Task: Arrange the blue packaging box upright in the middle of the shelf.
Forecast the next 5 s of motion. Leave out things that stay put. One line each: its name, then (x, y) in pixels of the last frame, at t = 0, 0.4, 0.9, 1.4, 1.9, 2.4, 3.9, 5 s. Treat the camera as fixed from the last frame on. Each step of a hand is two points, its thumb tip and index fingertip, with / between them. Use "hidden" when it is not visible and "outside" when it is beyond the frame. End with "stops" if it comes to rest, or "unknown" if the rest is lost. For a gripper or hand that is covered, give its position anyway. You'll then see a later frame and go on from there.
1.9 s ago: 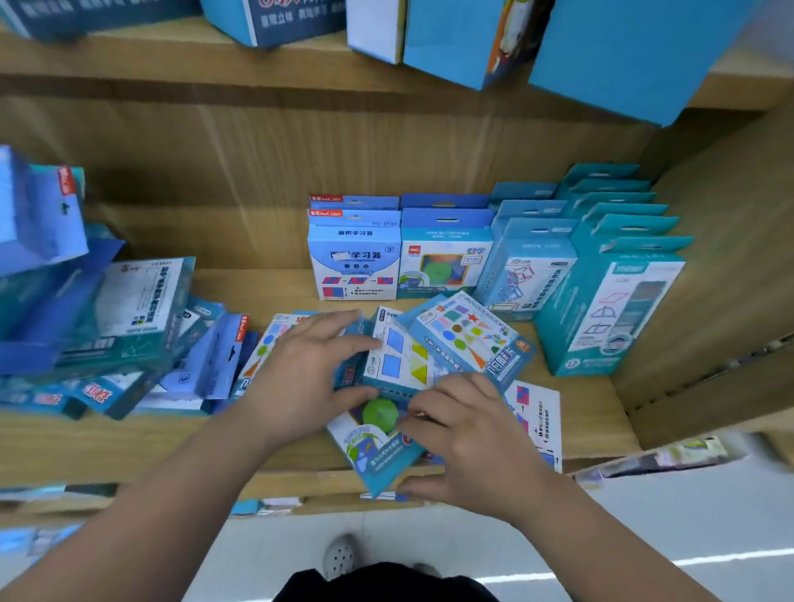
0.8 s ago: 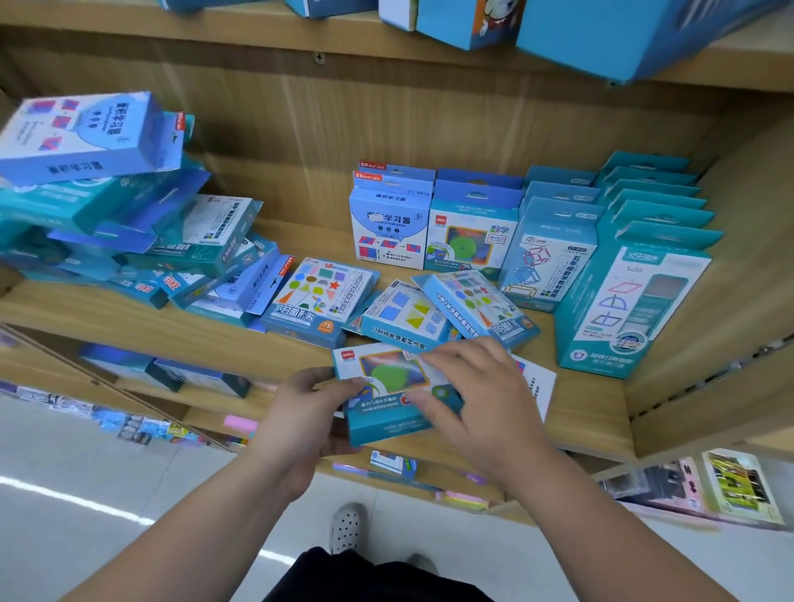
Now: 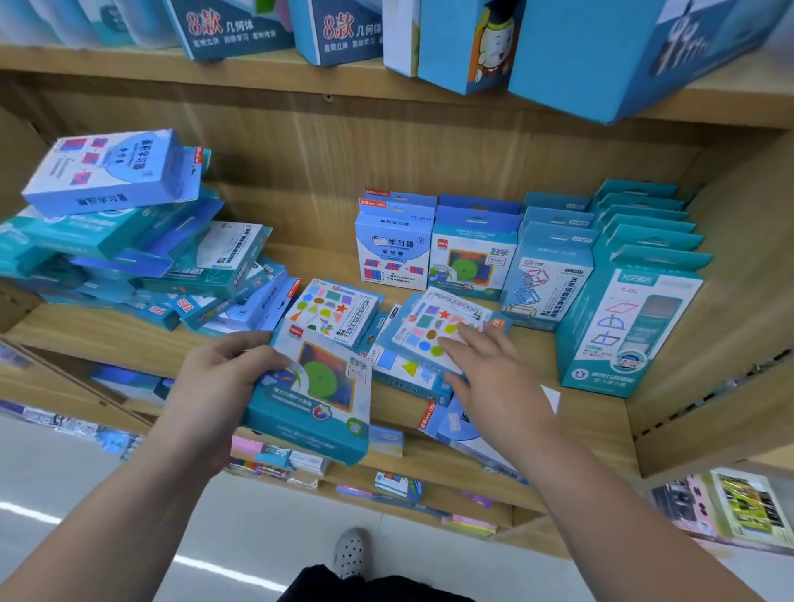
teal and white box with green disc: (315, 390) (356, 311) (446, 251) (466, 263) stops
light blue box with colorful shapes: (440, 328) (433, 358) (414, 355) (414, 355) (414, 355) (419, 350) (281, 190) (295, 178)
left hand: (296, 358)/(291, 339) (325, 298)/(321, 269) (418, 244)/(413, 228) (437, 263)/(436, 249) (441, 265)/(421, 256) (402, 350)/(372, 344) (291, 216)/(267, 191) (302, 209)/(284, 171)
right hand: (450, 386)/(444, 350) (440, 328)/(438, 320) (475, 268)/(478, 243) (516, 287)/(518, 282) (511, 310)/(520, 287) (438, 356)/(466, 312) (377, 296)/(394, 274) (366, 278)/(392, 231)

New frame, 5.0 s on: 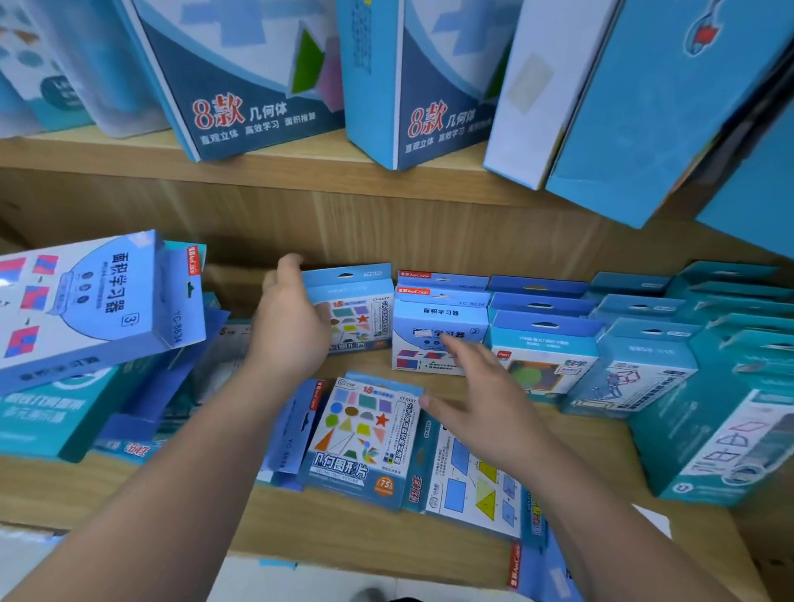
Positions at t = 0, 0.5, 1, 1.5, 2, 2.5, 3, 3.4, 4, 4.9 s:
light blue box with colorful shapes: (351, 310) (352, 268) stops
light blue box with colorful shapes: (365, 437) (365, 437) (369, 433) (365, 402) (328, 317) (346, 323) stops
teal box with yellow triangles and blue quadrilaterals: (478, 484) (478, 484) (478, 484) (478, 484) (478, 484) (478, 484) (476, 474) (492, 475) (406, 467) (370, 459)
blue and white box with red-blue diagrams: (564, 565) (564, 565) (564, 565) (564, 565) (564, 565) (564, 565) (564, 565) (595, 560) (510, 486) (488, 535)
left hand: (323, 301)/(298, 256) (322, 311)/(301, 248) (356, 428)/(340, 372) (363, 411)/(317, 331) (314, 334)/(272, 273) (341, 341)/(320, 293) (454, 447)/(439, 387) (490, 543)/(483, 401) (382, 512)/(408, 390) (153, 395)/(123, 340)
right hand: (419, 391)/(441, 324) (399, 435)/(416, 386) (367, 474)/(401, 384) (392, 400)/(407, 362) (360, 315)/(376, 284) (378, 322)/(389, 305) (530, 429)/(535, 415) outside/(578, 470) (490, 541)/(518, 410) (281, 348)/(272, 326)

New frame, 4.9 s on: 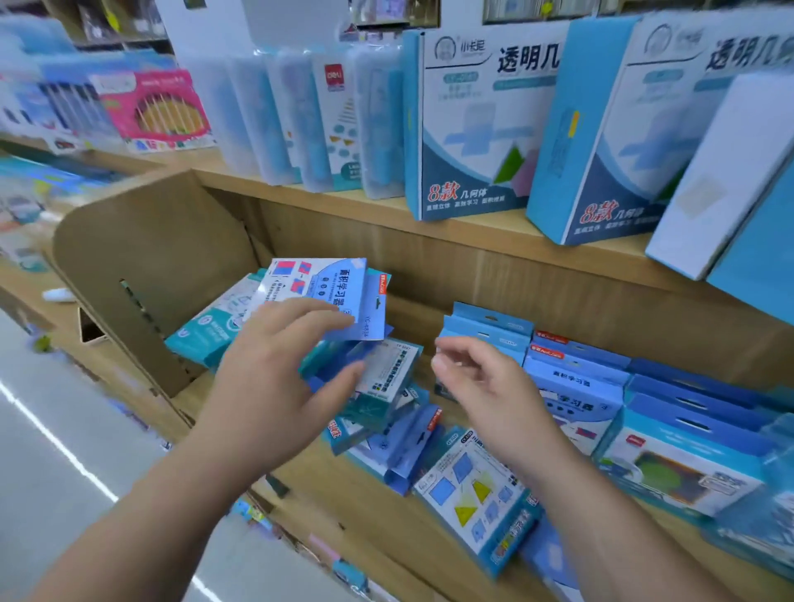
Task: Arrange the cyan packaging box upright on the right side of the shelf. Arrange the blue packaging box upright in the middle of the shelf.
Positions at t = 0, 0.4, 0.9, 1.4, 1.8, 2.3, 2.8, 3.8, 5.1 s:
blue and white box with red-blue diagrams: (320, 292) (339, 299) (452, 312) (576, 449) (631, 569) (637, 580) stops
tall teal box with geometric line drawings: (283, 354) (283, 354) (286, 317) (377, 358) (530, 473) (766, 596) outside outside hidden
left hand: (358, 362)/(348, 323) (302, 316)/(300, 286) (296, 390)/(294, 291) (348, 432)/(356, 339) (502, 568)/(491, 437) outside/(734, 547) outside outside (287, 349)/(291, 300)
right hand: (435, 360)/(429, 344) (354, 284)/(372, 282) (454, 315)/(472, 298) (619, 458)/(638, 436) (671, 565)/(696, 551) outside outside outside (285, 356)/(354, 284)

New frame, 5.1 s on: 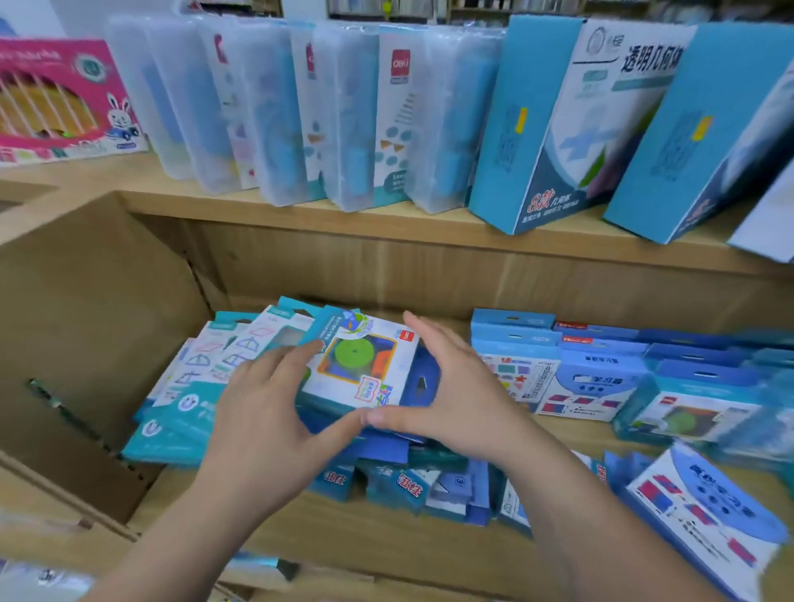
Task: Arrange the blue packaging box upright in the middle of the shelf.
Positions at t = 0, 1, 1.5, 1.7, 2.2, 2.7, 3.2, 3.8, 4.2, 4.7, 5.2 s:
blue and white box with red-blue diagrams: (701, 515) (701, 515) (701, 515) (701, 515) (748, 525) outside outside outside (744, 418) (727, 422) (784, 415)
teal and white box with green disc: (362, 362) (520, 388) (747, 446) (745, 440) outside (712, 434) (690, 429) (680, 425) (688, 427) (679, 422) (689, 423)
left hand: (366, 414)/(321, 348) (508, 368)/(478, 295) (709, 429)/(689, 403) (710, 429)/(699, 408) (753, 542)/(686, 461) (779, 585)/(702, 488) outside/(710, 484) (713, 563)/(630, 420) (656, 443)/(552, 346) (594, 406)/(563, 354) (605, 439)/(559, 366)
right hand: (367, 425)/(401, 313) (550, 470)/(553, 332) outside outside outside (735, 426)/(727, 380) (722, 434)/(732, 387) (722, 425)/(724, 382) (709, 419)/(698, 395) (711, 438)/(717, 408) (720, 466)/(732, 442)

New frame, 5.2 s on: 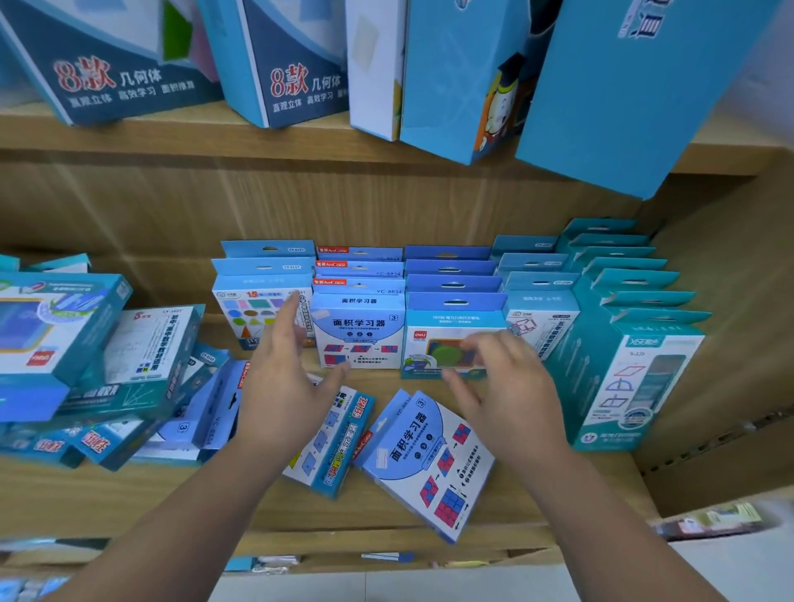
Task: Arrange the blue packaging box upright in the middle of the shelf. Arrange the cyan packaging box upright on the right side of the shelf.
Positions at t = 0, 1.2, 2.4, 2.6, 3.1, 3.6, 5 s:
blue and white box with red-blue diagrams: (426, 462) (358, 372) (358, 345) stops
tall teal box with geometric line drawings: hidden outside outside outside outside outside (124, 332)
tall teal box with geometric line drawings: hidden hidden hidden hidden outside outside (130, 285)
teal and white box with blue window: (43, 333) (43, 333) (43, 333) (43, 333) (43, 333) (32, 332) (6, 331)
left hand: (348, 364)/(293, 294) (307, 419)/(277, 357) (287, 366)/(279, 320) (172, 358)/(174, 337) outside outside (74, 322)/(112, 296)
right hand: (442, 373)/(461, 349) (386, 378)/(390, 349) (374, 374)/(372, 371) (295, 362)/(294, 365) outside/(59, 295) outside/(29, 284) (153, 345)/(186, 306)

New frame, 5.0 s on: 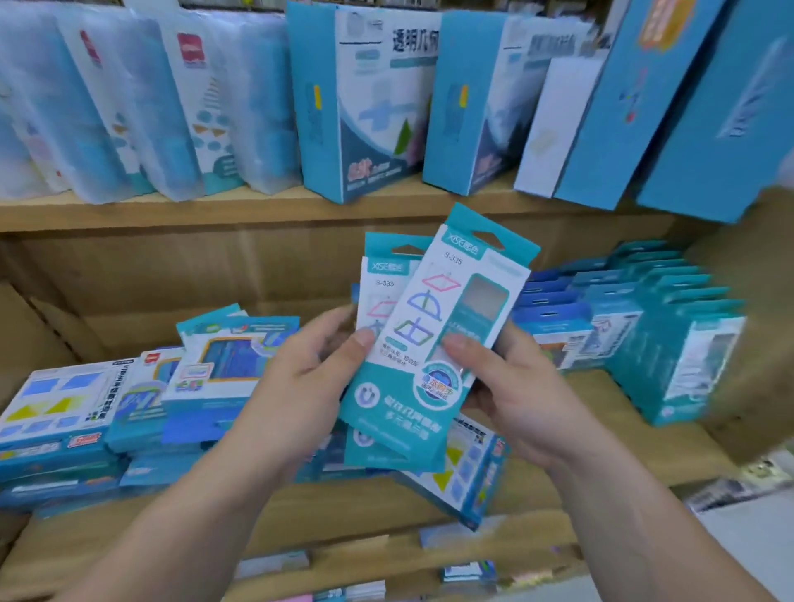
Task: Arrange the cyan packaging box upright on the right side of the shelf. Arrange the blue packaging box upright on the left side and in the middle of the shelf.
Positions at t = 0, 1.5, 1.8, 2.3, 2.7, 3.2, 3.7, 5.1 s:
teal box with yellow triangles and blue quadrilaterals: (462, 464) (462, 464) (462, 464) (462, 464) (462, 464) (462, 464) (433, 451) (443, 456)
tall teal box with geometric line drawings: (434, 335) (715, 370) (758, 337) (758, 337) (758, 337) (758, 337) hidden hidden
tall teal box with geometric line drawings: (385, 310) (631, 400) (693, 392) (711, 391) (715, 390) (722, 394) stops
teal and white box with blue window: (230, 366) (230, 366) (230, 366) (230, 366) (230, 366) (230, 366) (243, 361) (536, 433)
tall teal box with geometric line drawings: (211, 320) (211, 320) (211, 320) (211, 320) (211, 320) (211, 320) (211, 320) (236, 357)
left hand: (368, 337)/(385, 318) (629, 395)/(625, 377) (690, 390)/(693, 372) (707, 390)/(684, 371) (702, 398)/(680, 374) (482, 423)/(470, 401) (297, 397)/(216, 363) (314, 390)/(280, 371)
right hand: (450, 342)/(432, 320) (690, 429)/(693, 386) (762, 414)/(744, 384) (748, 437)/(738, 392) (749, 429)/(734, 399) (564, 447)/(536, 416) (423, 493)/(416, 418) (545, 398)/(543, 381)

